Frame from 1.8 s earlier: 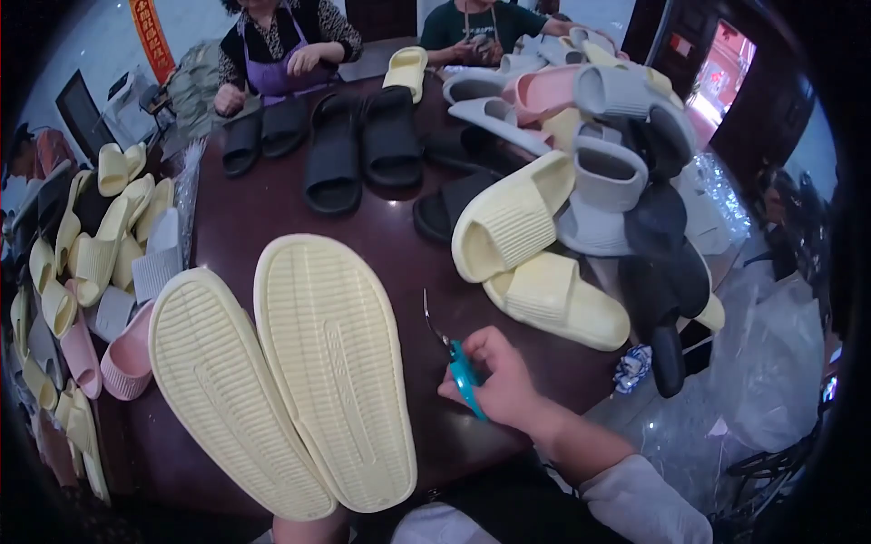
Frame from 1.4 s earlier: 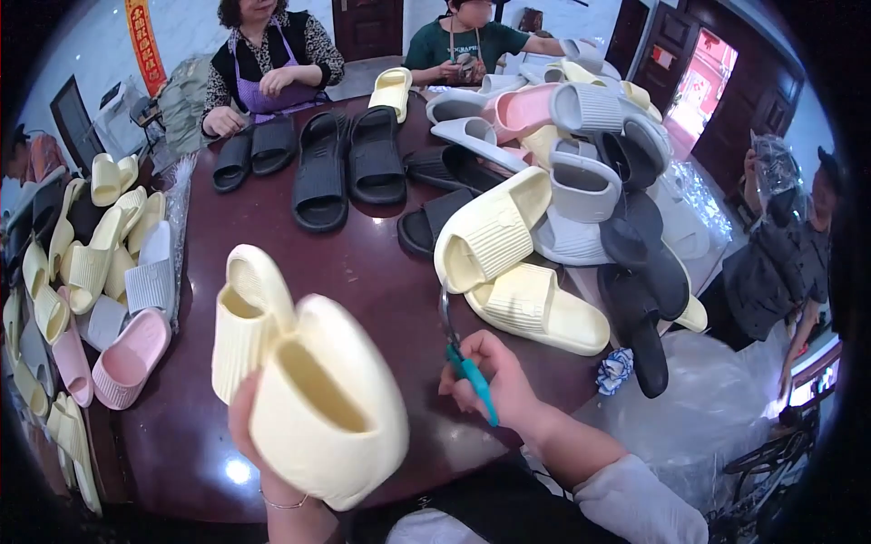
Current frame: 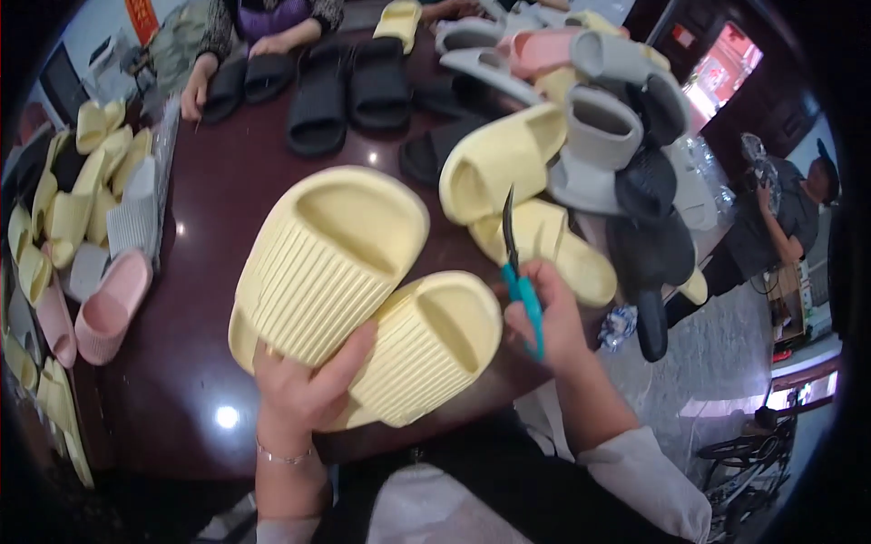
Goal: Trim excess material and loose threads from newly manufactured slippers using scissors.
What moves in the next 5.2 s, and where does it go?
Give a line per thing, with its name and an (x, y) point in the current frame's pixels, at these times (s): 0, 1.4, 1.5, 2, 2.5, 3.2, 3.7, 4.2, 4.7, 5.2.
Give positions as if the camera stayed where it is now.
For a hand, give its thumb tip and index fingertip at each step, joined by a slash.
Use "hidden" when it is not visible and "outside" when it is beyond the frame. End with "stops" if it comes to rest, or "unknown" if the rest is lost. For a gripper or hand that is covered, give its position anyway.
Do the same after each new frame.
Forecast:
teal-handled scissors: (519, 283) (545, 297) (551, 301) (523, 316) (503, 328) (480, 349) (468, 320) (470, 294) (478, 288) (475, 341)
yellow slipper: (327, 269) (243, 259) (239, 253) (184, 241) (188, 290) (211, 265) (202, 267) (193, 270) (191, 262) (199, 304)
yellow slipper: (415, 350) (404, 273) (405, 275) (360, 319) (351, 340) (340, 339) (300, 327) (309, 305) (321, 296) (334, 343)
left hand: (347, 356)/(367, 333) (293, 291)/(274, 273) (291, 290)/(268, 270) (273, 301)/(224, 277) (291, 334)/(232, 318) (336, 348)/(267, 303) (324, 327)/(260, 306) (323, 332)/(251, 291) (331, 335)/(270, 287) (332, 390)/(342, 319)
right hand: (493, 315)/(513, 277) (538, 287)/(536, 263) (536, 291)/(527, 268) (502, 322)/(492, 316) (476, 336)/(483, 320) (447, 363)/(464, 340) (438, 330)/(462, 307) (443, 302)/(458, 280) (442, 293)/(461, 256) (444, 355)/(454, 324)

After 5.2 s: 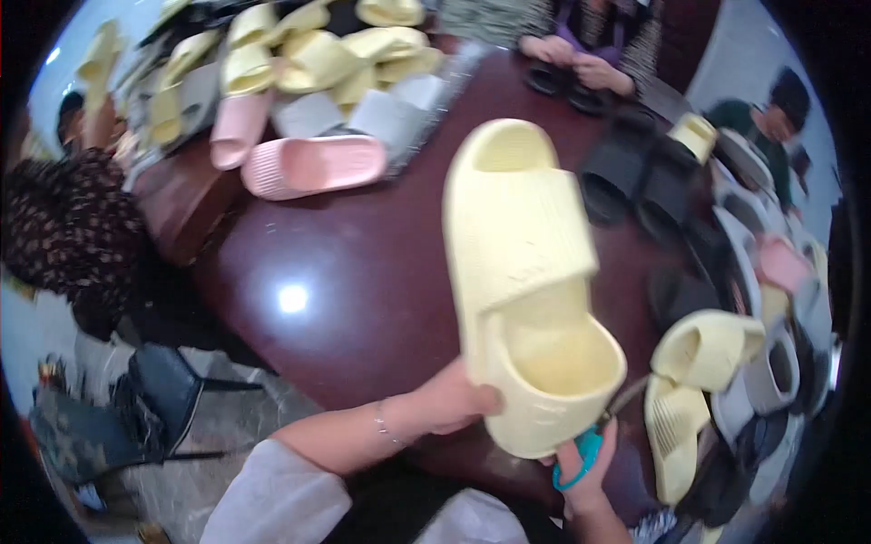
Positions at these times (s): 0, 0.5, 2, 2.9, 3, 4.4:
teal-handled scissors: (588, 443) (599, 442) (605, 398) (637, 391) (652, 392) (658, 380)
yellow slipper: (520, 258) (495, 225) (375, 249) (359, 254) (359, 254) hidden
yellow slipper: (550, 370) (558, 360) (296, 230) (296, 264) (296, 264) hidden
yellow slipper: (708, 348) (708, 348) (708, 348) (708, 348) (708, 348) (521, 370)
yellow slipper: (676, 432) (676, 432) (676, 432) (676, 432) (676, 432) (611, 359)
left hand: (502, 398)/(535, 348) (501, 394)/(554, 335) (373, 275)/(377, 256) (517, 326)/(531, 311) (520, 328)/(534, 315) (523, 372)/(549, 359)
right hand: (561, 434)/(585, 419) (580, 415)/(603, 384) (583, 393)/(602, 387) (624, 385)/(653, 384) (644, 385)/(674, 385) (643, 375)/(671, 375)

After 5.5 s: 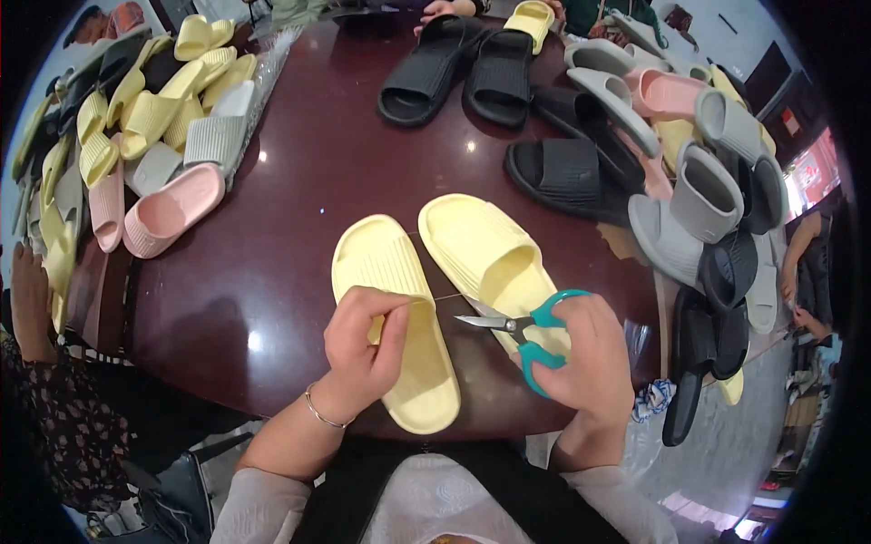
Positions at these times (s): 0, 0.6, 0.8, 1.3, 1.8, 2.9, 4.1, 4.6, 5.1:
teal-handled scissors: (531, 328) (515, 329) (525, 294) (544, 289) (535, 275) (491, 309) (521, 303) stops
yellow slipper: (396, 322) (396, 322) (396, 322) (396, 322) (396, 322) (353, 313) (292, 232) (281, 242) (277, 243)
yellow slipper: (493, 275) (493, 275) (493, 275) (493, 275) (493, 275) (439, 311) (420, 291) (412, 305) (412, 312)
thin string: (433, 298) (431, 318) hidden hidden hidden hidden hidden hidden hidden
left hand: (402, 312)/(403, 309) (408, 325)/(407, 321) (387, 345)/(388, 340) (288, 441)/(295, 444) (300, 446)/(294, 443) (408, 303)/(387, 267) (346, 301)/(335, 276) (339, 314)/(330, 296) (329, 311)/(328, 300)
right hand: (525, 359)/(553, 319) (519, 349)/(542, 322) (520, 319)/(547, 296) (540, 306)/(569, 287) (527, 295)/(557, 276) (480, 336)/(508, 305) (497, 331)/(553, 289) (504, 344)/(551, 300) (506, 347)/(552, 297)

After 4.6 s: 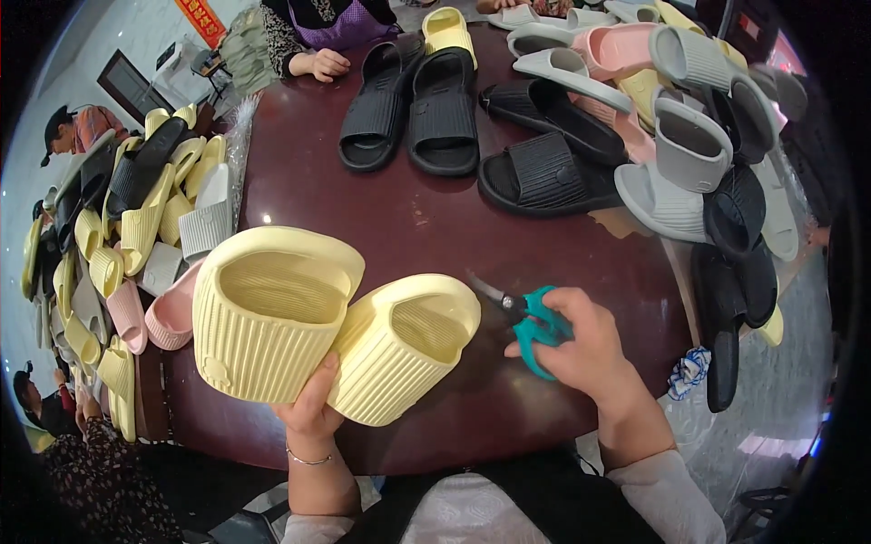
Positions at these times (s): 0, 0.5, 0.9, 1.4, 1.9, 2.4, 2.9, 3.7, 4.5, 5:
teal-handled scissors: (525, 314) (523, 319) (526, 325) (519, 326) (519, 332) (520, 334) (538, 326) (533, 320) (495, 336) (422, 350)
yellow slipper: (275, 316) (271, 318) (269, 320) (341, 319) (345, 327) (345, 327) (342, 322) (283, 304) (304, 301) (315, 306)
yellow slipper: (401, 348) (402, 356) (400, 359) (443, 385) (450, 391) (451, 391) (449, 387) (399, 358) (227, 375) (250, 377)
left hand: (345, 367)/(330, 353) (335, 366)/(328, 359) (330, 366)/(322, 362) (381, 381)/(388, 375) (388, 388)/(397, 385) (389, 388)/(396, 383) (383, 384)/(389, 379) (342, 366)/(331, 355) (287, 417)/(283, 377) (286, 407)/(292, 362)
right hand: (514, 356)/(549, 303) (515, 360)/(547, 301) (526, 361)/(548, 307) (509, 364)/(548, 303) (507, 372)/(543, 316) (505, 377)/(543, 323) (510, 379)/(548, 315) (516, 360)/(551, 310) (481, 366)/(503, 327) (419, 375)/(431, 342)

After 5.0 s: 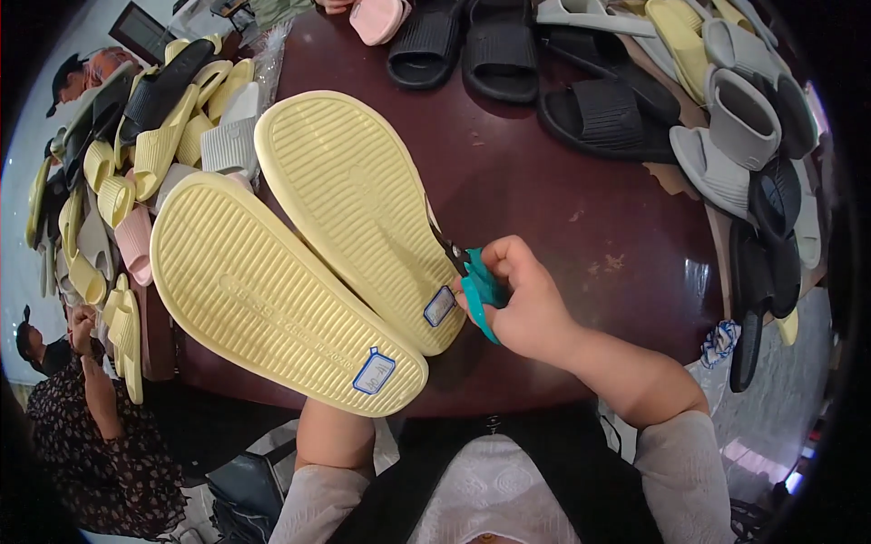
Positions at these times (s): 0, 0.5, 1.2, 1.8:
left hand: (317, 334)/(327, 282) (310, 298)/(326, 242) (298, 283)/(325, 229) (288, 287)/(320, 238)

